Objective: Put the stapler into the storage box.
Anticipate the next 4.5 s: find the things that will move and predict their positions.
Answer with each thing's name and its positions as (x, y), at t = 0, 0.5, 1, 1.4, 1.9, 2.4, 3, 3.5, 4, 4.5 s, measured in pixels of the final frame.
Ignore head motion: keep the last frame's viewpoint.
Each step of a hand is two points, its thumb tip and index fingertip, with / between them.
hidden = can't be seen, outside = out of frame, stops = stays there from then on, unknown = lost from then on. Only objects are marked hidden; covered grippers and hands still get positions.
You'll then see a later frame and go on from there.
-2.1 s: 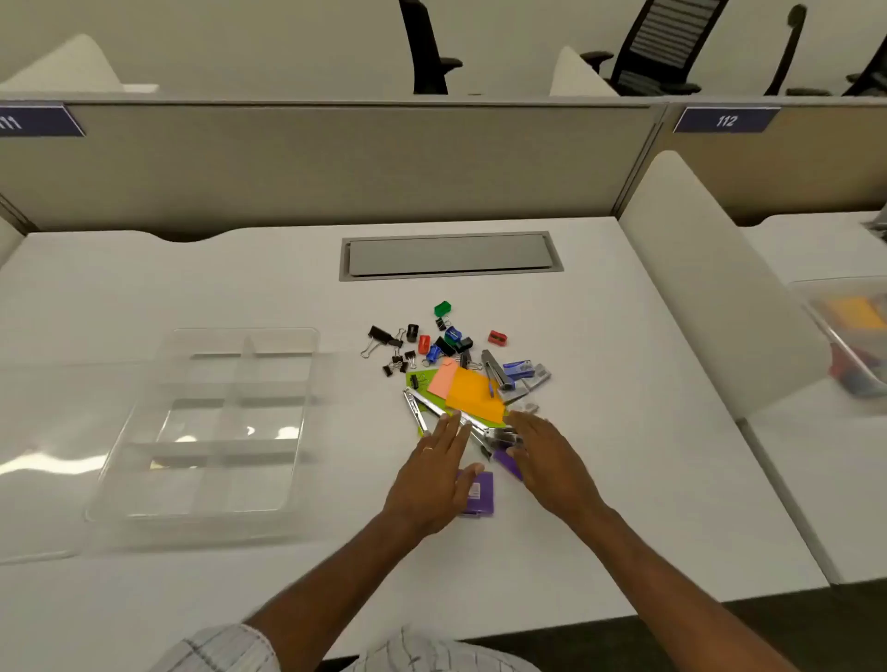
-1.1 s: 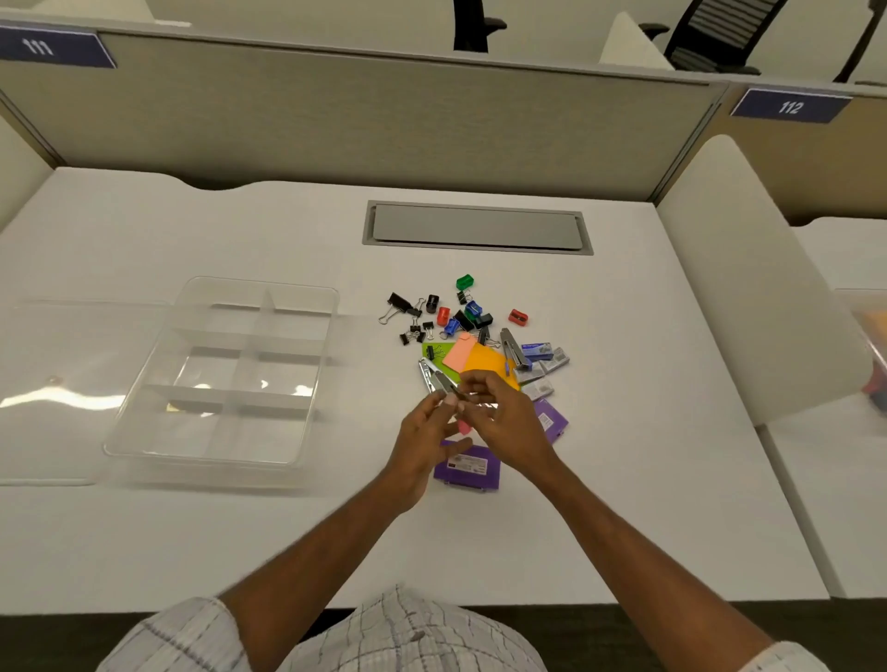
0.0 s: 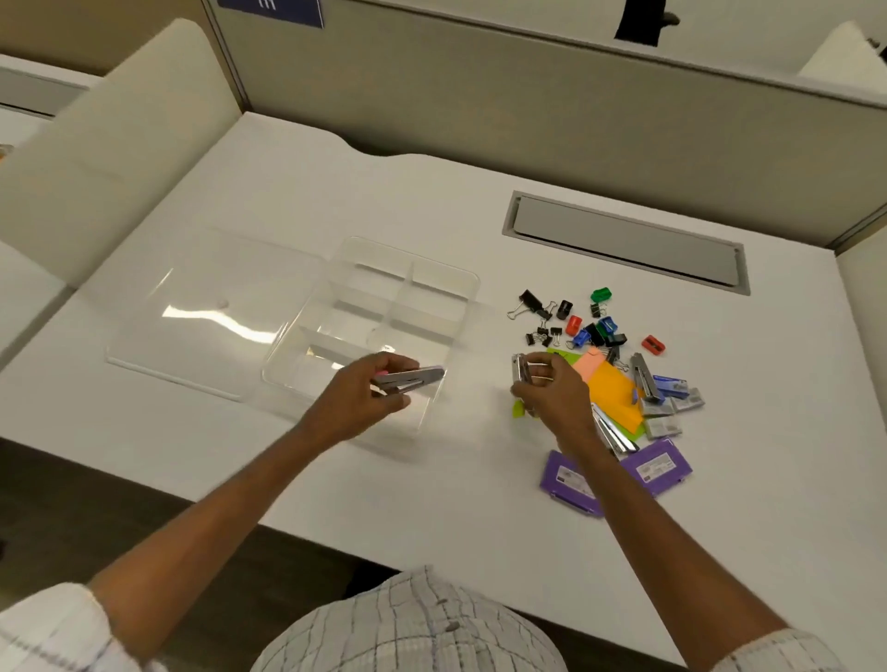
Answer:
pink-tipped metal stapler: (410, 378) (402, 404) (396, 408) (379, 409) stops
green-tipped metal stapler: (520, 384) (456, 373) (426, 372) (381, 390) (395, 394) stops
chrome and black stapler: (614, 432) (614, 432) (614, 432) (614, 432) (614, 432) (613, 433) (611, 434) (564, 406) (507, 391) (394, 402)
grey and blue stapler: (644, 378) (644, 378) (644, 378) (644, 378) (644, 378) (644, 378) (644, 378) (644, 378) (634, 370) (507, 377)
left hand: (406, 401)/(411, 370) (399, 397)/(400, 388) (382, 382)/(394, 375) (350, 368)/(362, 351) (371, 391)/(387, 373) (485, 412)/(499, 382) (570, 430)/(568, 408) (559, 391)/(566, 394) (493, 390)/(505, 374) (376, 402)/(399, 388)
right hand: (514, 387)/(524, 362) (455, 379)/(459, 350) (421, 392)/(414, 357) (384, 395)/(382, 377) (454, 382)/(433, 374) (585, 425)/(587, 403) (596, 444)/(619, 416) (623, 393)/(639, 384) (630, 390)/(639, 379) (510, 392)/(516, 375)

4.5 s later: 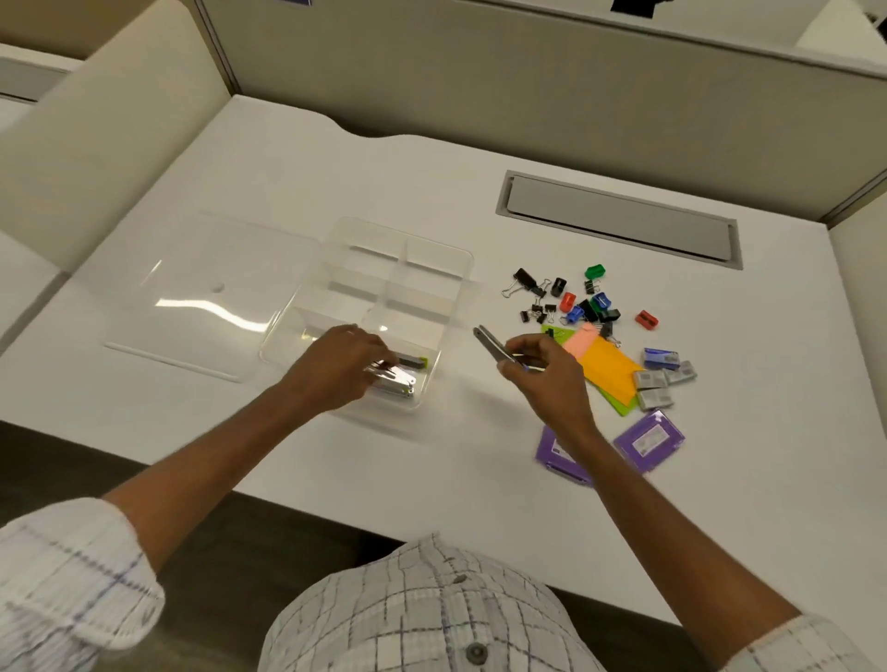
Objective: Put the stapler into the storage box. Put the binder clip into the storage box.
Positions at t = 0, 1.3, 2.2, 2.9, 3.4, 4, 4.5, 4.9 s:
grey and blue stapler: (502, 351) (406, 364) hidden hidden (400, 361) stops
bunch of small black binder clips: (535, 313) (535, 313) (535, 313) (521, 319) (515, 326) (507, 329) (503, 316) (505, 315)
left hand: (372, 378)/(395, 364) (384, 364)/(401, 350) (520, 337)/(530, 313) (525, 321)/(527, 309) (510, 319)/(529, 316) (518, 311)/(521, 315) (510, 301)/(514, 302) (514, 300)/(517, 302)
right hand: (504, 364)/(510, 348) (415, 370)/(413, 366) (554, 352)/(561, 328) (546, 336)/(547, 322) (546, 322)/(556, 306) (541, 321)/(542, 303) (545, 323)/(545, 311) (550, 300)/(548, 291)

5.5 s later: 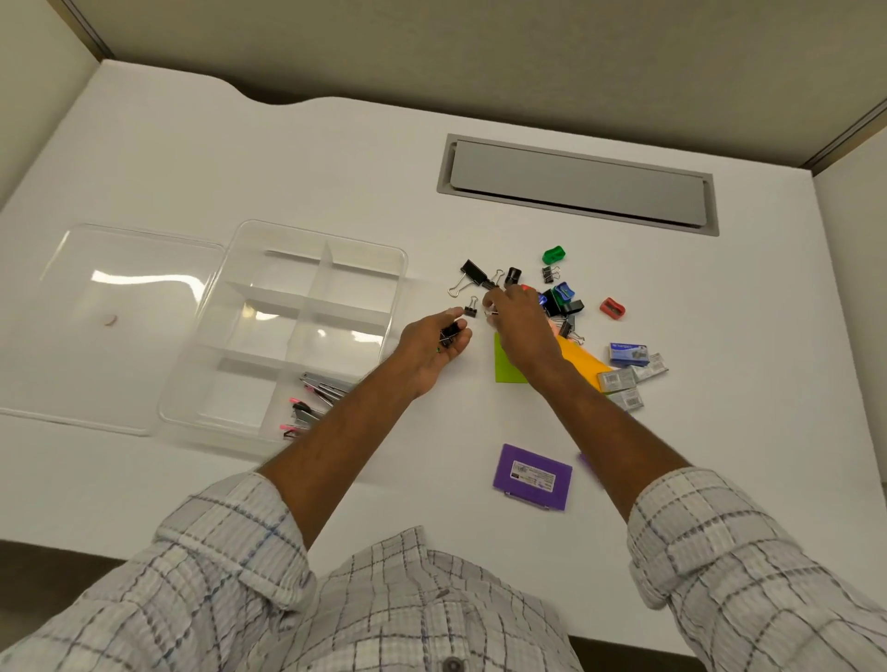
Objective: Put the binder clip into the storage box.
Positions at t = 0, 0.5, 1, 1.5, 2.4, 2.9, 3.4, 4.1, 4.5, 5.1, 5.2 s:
large black binder clip: (473, 273) (473, 273) (473, 273) (473, 273) (473, 273) (477, 276) (472, 296) (454, 307) (423, 292) (349, 320) (343, 325)
bunch of small black binder clips: (449, 333) (415, 329) (328, 333) (329, 344) stops
pair of small black binder clips: (492, 312) (472, 314) (380, 337) (348, 359) stops
pair of black binder clips: hidden hidden (490, 286) (490, 286) (490, 286) (490, 286) (490, 286) (491, 289) (485, 303) (478, 318) (473, 320)
left hand: (459, 317)/(467, 317) (424, 310)/(433, 309) (317, 290)/(344, 319) (300, 291)/(325, 322) (443, 324)/(451, 298) (463, 301)/(473, 259) (471, 301)/(466, 283) (466, 287)/(451, 298) (418, 275)/(422, 280) (349, 313)/(355, 300) (341, 319)/(345, 306)
right hand: (504, 317)/(492, 301) (472, 300)/(471, 298) (367, 328)/(363, 332) (362, 344)/(351, 326) (474, 346)/(468, 312) (476, 345)/(471, 324) (488, 335)/(486, 330) (495, 301)/(489, 281) (490, 310)/(485, 306) (482, 308)/(485, 304) (470, 313)/(464, 310)

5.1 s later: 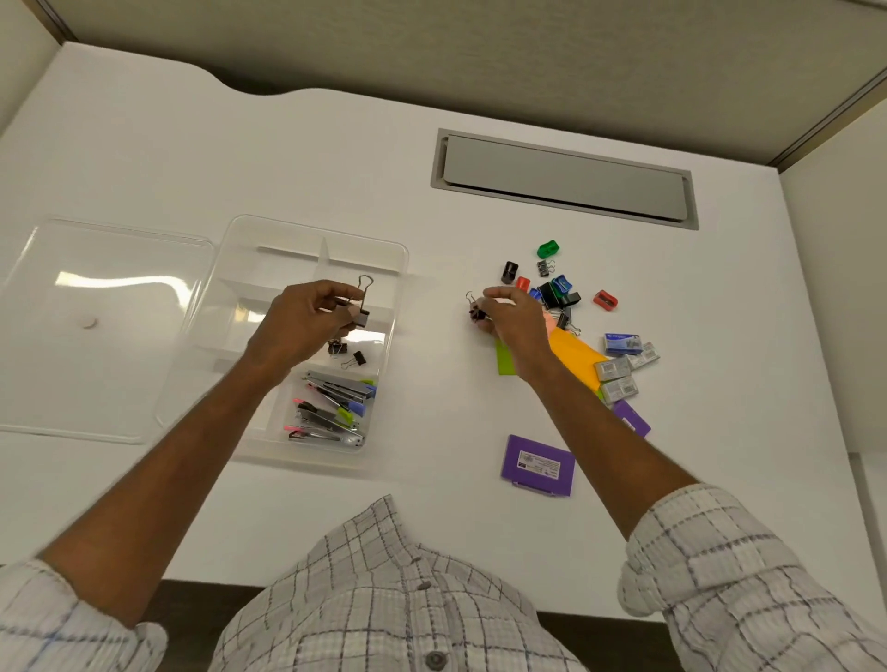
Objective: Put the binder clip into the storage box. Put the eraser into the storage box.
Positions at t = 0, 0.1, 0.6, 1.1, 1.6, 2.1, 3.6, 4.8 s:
large black binder clip: (356, 316) (349, 321) (324, 328) (321, 354) stops
large black binder clip: (550, 294) (550, 294) (550, 294) (550, 294) (550, 294) (550, 294) (553, 296) (407, 297)
pair of black binder clips: (477, 312) (473, 314) (387, 331) (356, 332) (356, 332) (356, 332) (356, 332) hidden
pair of black binder clips: (564, 319) (564, 319) (564, 319) (564, 319) (564, 319) (566, 321) (573, 312) (448, 328)
left hand: (356, 309)/(361, 295) (347, 316)/(350, 302) (330, 325)/(328, 319) (313, 319)/(313, 281) (381, 327)/(386, 298) (508, 333)/(514, 300) (558, 303)/(554, 275) (411, 304)/(416, 287)
right hand: (484, 301)/(486, 298) (474, 307)/(466, 304) (373, 318)/(367, 322) (383, 332)/(359, 309) (493, 338)/(491, 321) (580, 329)/(572, 312) (568, 317)/(578, 313) (443, 318)/(440, 320)

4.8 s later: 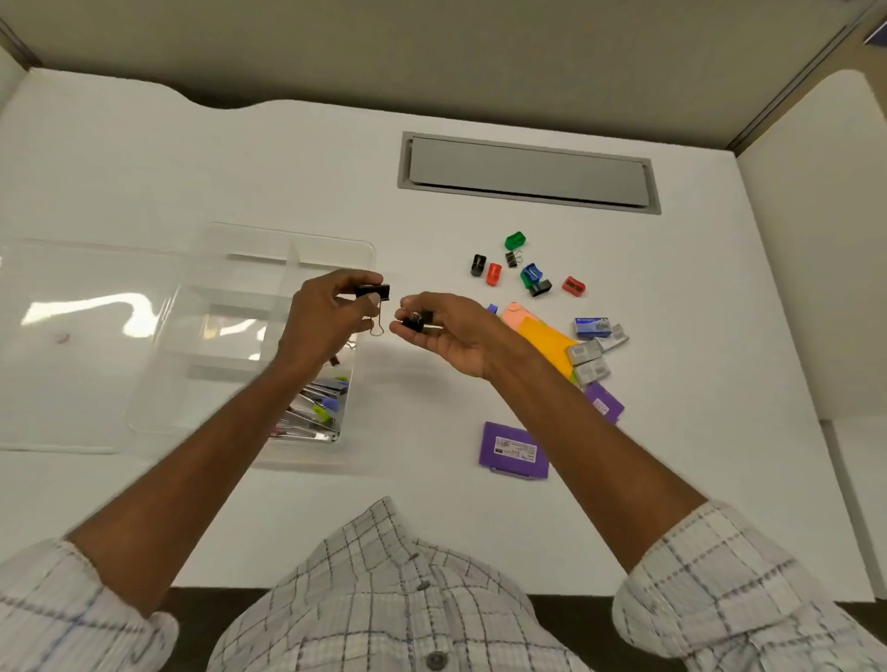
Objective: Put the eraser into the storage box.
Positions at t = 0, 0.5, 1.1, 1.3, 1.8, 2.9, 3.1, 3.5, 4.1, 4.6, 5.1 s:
large black binder clip: (373, 292) (305, 307) (319, 317) (323, 320) (333, 329) stops
pair of black binder clips: (416, 320) (325, 336) (320, 336) (318, 336) (314, 336) (314, 336) (314, 336) hidden hidden hidden hidden
small black binder clip: (511, 259) (511, 259) (511, 259) (511, 259) (511, 259) (504, 275) (500, 293) (431, 311) (326, 328) hidden hidden
left hand: (374, 297)/(378, 280) (304, 314)/(311, 298) (367, 307)/(374, 288) (417, 301)/(424, 276) (435, 322)/(445, 282) (444, 340)/(439, 307) (438, 331)/(433, 304) (419, 316)/(423, 295) (310, 324)/(314, 314) (314, 323)/(326, 311) (434, 325)/(442, 311)
right hand: (406, 308)/(404, 310) (331, 328)/(325, 327) (411, 309)/(407, 292) (458, 304)/(456, 286) (531, 277)/(522, 249) (498, 279)/(499, 273) (480, 296)/(489, 290) (437, 298)/(441, 307) (342, 328)/(335, 312) (416, 316)/(408, 308) (499, 326)/(484, 307)

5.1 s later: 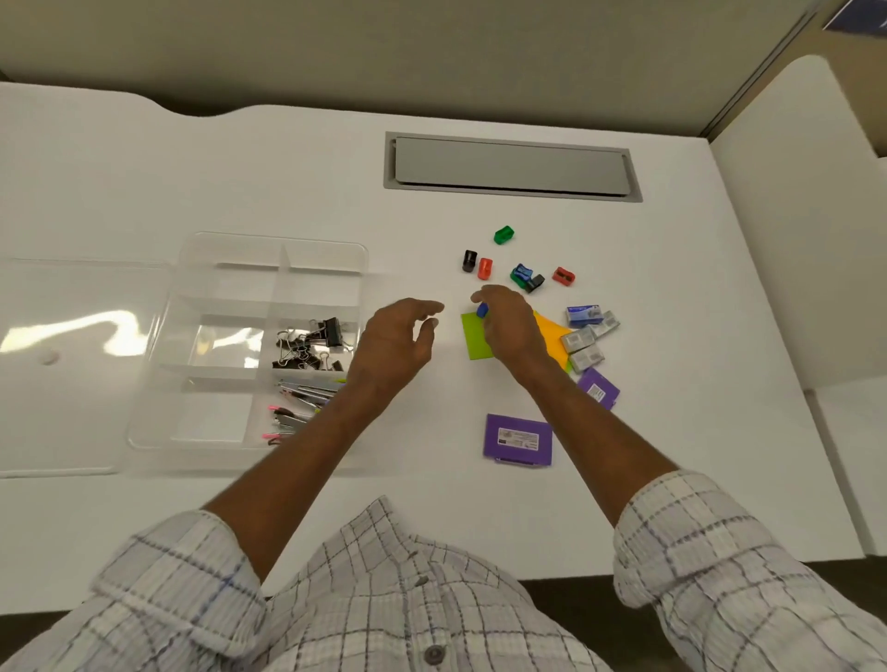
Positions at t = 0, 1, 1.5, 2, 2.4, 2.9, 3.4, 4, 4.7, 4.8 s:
blue pencil sharpener: (482, 309) (438, 297) (430, 292) (352, 258) (326, 277) (328, 290) (330, 302) stops
orange-red pencil sharpener: (485, 267) (481, 273) (443, 295) (369, 268) (344, 276) (348, 281) (348, 281) (348, 281) (348, 281) hidden
black pencil sharpener: (470, 260) (470, 260) (470, 260) (470, 260) (470, 260) (470, 260) (470, 260) (473, 264) (429, 260) (407, 272)
blue pencil sharpener: (523, 273) (523, 273) (523, 273) (523, 273) (523, 273) (523, 273) (523, 273) (524, 274) (453, 275) (435, 278)
left hand: (432, 321)/(439, 307) (435, 301)/(442, 285) (429, 298)/(430, 279) (357, 267)/(347, 253) (319, 286)/(320, 261) (368, 268)/(369, 253) (454, 275)/(455, 258) (472, 275)/(478, 265) (435, 266)/(434, 250) (409, 283)/(405, 259)
right hand: (494, 319)/(479, 301) (477, 284)/(480, 257) (450, 299)/(442, 283) (373, 272)/(360, 256) (355, 282)/(328, 259) (417, 286)/(387, 268) (519, 294)/(510, 276) (526, 276)/(518, 267) (464, 271)/(457, 267) (441, 278)/(434, 271)

